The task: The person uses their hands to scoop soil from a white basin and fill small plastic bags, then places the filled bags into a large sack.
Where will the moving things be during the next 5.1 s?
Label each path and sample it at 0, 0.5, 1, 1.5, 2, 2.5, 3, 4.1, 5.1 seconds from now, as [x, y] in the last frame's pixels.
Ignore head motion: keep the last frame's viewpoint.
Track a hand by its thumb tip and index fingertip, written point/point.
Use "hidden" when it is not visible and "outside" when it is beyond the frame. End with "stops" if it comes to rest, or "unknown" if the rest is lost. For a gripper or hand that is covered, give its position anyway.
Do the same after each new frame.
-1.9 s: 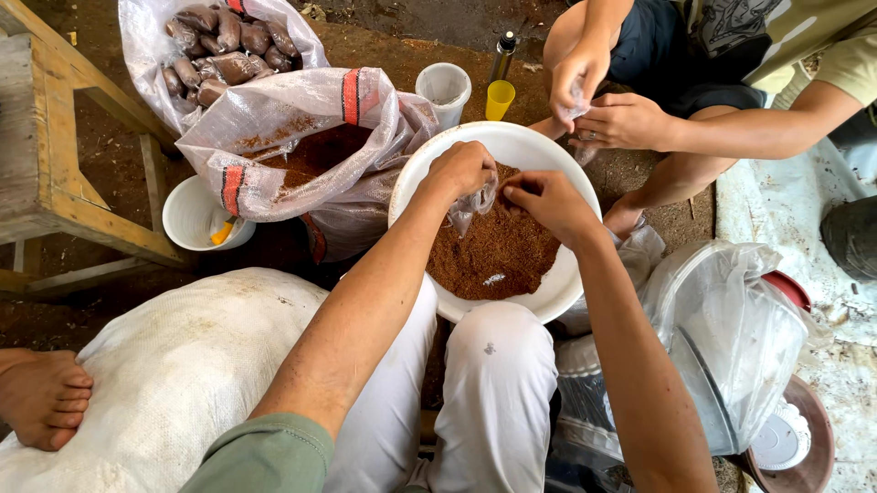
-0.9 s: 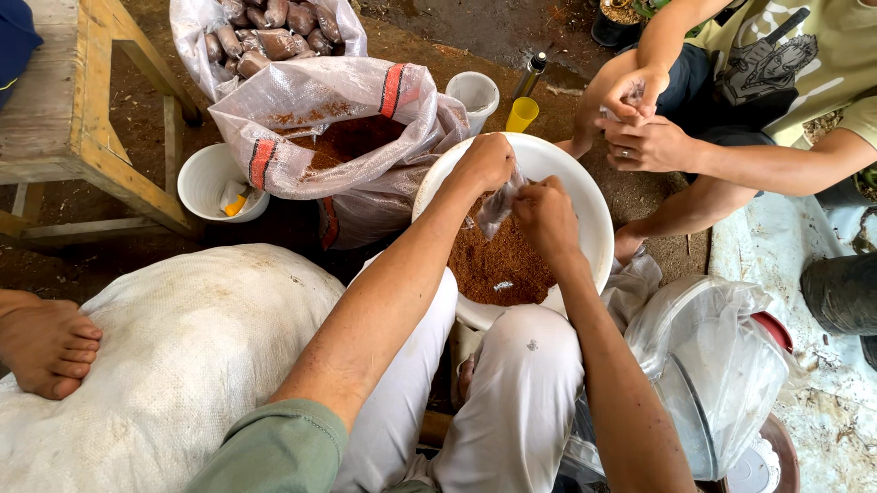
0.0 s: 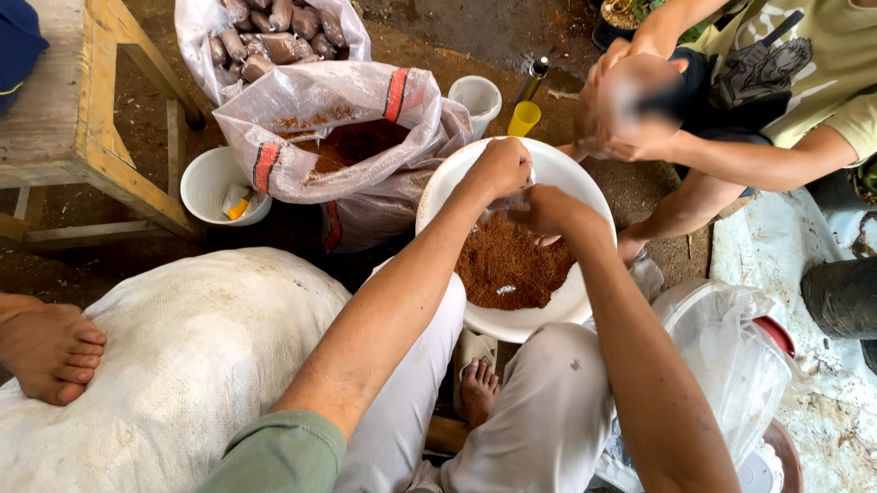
small clear plastic bag of soil: [504, 204] [483, 202] [497, 179] [518, 152] [527, 148] [511, 158] [540, 146] [560, 157] [586, 167]
left hand: [522, 167]/[528, 171] [504, 144]/[510, 152] [511, 122]/[506, 141] [536, 172]/[524, 144] [533, 179]/[521, 146] [530, 182]/[527, 146] [551, 179]/[543, 141] [565, 142]/[559, 135] [573, 119]/[575, 166]
right hand: [506, 215]/[516, 213] [488, 190]/[496, 211] [534, 155]/[522, 185] [544, 140]/[531, 167] [551, 137]/[537, 169] [525, 137]/[515, 159] [575, 122]/[564, 156] [566, 121]/[586, 138] [597, 153]/[612, 107]

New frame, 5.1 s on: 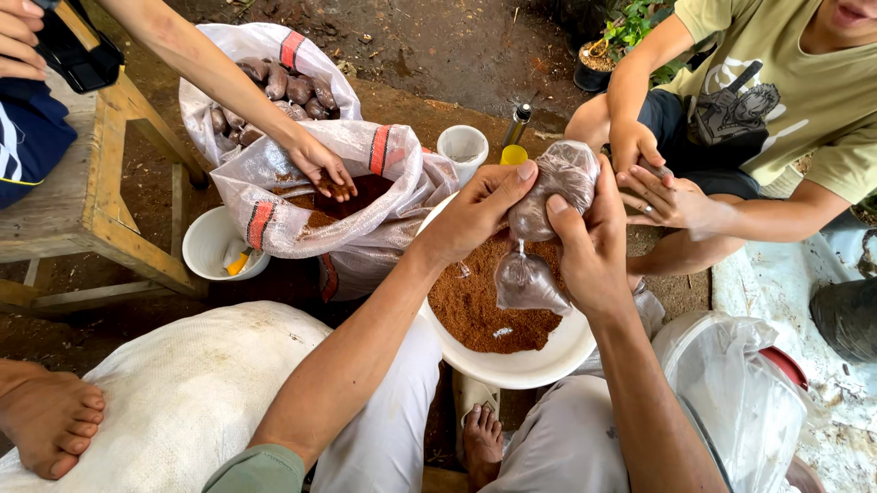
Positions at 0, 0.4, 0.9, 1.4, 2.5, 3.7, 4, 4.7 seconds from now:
small clear plastic bag of soil: [545, 212] [531, 218] [553, 207] [558, 207] [546, 212] [523, 226] [516, 237] [508, 231]
left hand: [528, 169]/[538, 211] [533, 185]/[558, 204] [549, 207]/[549, 231] [541, 198]/[550, 228] [529, 177]/[552, 205] [527, 182]/[523, 177] [529, 191]/[520, 191] [534, 196]/[525, 196]
right hand: [553, 200]/[563, 157] [551, 199]/[542, 173] [568, 191]/[573, 155] [571, 210]/[591, 145] [541, 220]/[572, 145] [546, 212]/[546, 204] [530, 233]/[530, 206] [508, 246]/[521, 236]

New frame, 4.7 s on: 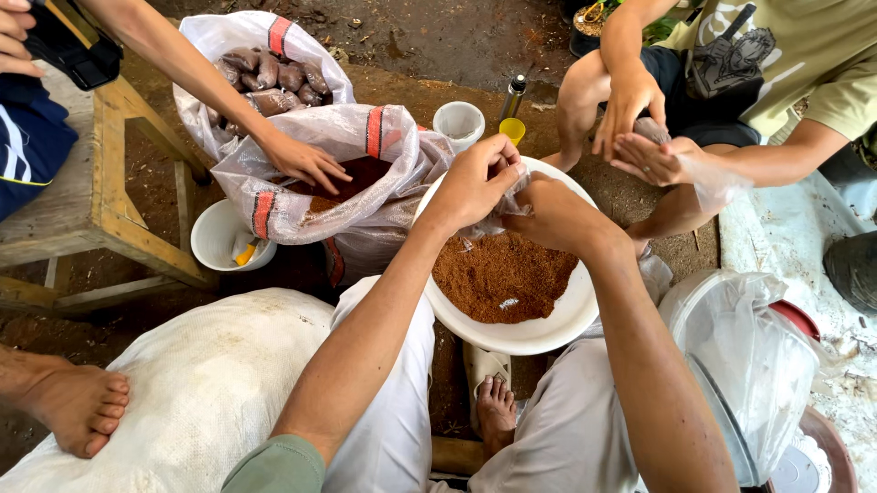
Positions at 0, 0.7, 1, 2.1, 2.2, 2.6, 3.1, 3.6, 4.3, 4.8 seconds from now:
small clear plastic bag of soil: [502, 205] [506, 191] [521, 188] [499, 185] [495, 188] [497, 193] [506, 223] [490, 202] [480, 199] [476, 202]
left hand: [525, 168]/[516, 169] [503, 145]/[520, 175] [514, 158]/[533, 183] [520, 204]/[515, 159] [519, 186]/[518, 160] [504, 171]/[498, 171] [503, 164]/[498, 168] [497, 161]/[496, 166] [495, 153]/[496, 157] [487, 147]/[490, 151]
right hand: [503, 220]/[515, 210] [514, 170]/[512, 180] [527, 154]/[520, 161] [511, 173]/[516, 176] [514, 177]/[512, 175] [502, 194]/[506, 193] [500, 194]/[506, 190] [498, 205]/[500, 205] [479, 223]/[485, 202] [478, 200]/[502, 202]

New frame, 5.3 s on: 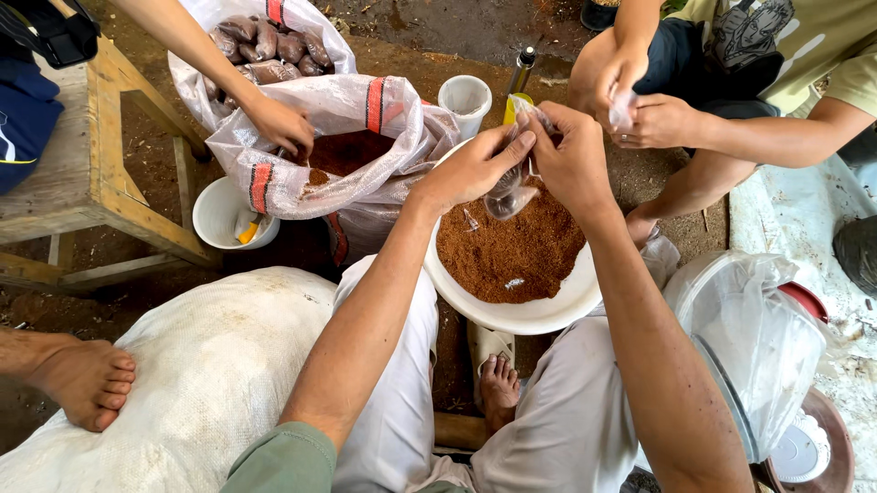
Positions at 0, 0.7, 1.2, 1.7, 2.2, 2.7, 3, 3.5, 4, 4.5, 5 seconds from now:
small clear plastic bag of soil: [511, 175] [504, 192] [509, 180] [524, 198] [513, 213] [492, 183] [467, 206] [475, 207] [481, 211] stops
left hand: [523, 132]/[531, 147] [534, 162]/[539, 176] [529, 148]/[540, 155] [543, 158]/[546, 176] [547, 162]/[544, 188] [494, 178]/[484, 198] [472, 197]/[460, 206] [474, 207]/[461, 215] [480, 209]/[466, 217] stops
right hand: [522, 116]/[521, 135] [544, 91]/[532, 123] [546, 96]/[532, 133] [547, 98]/[541, 148] [578, 80]/[570, 134] [520, 132]/[510, 155] [513, 173]/[503, 165] [506, 178]/[502, 166] [511, 182]/[520, 188] [520, 177]/[512, 169] [512, 178]/[516, 181]

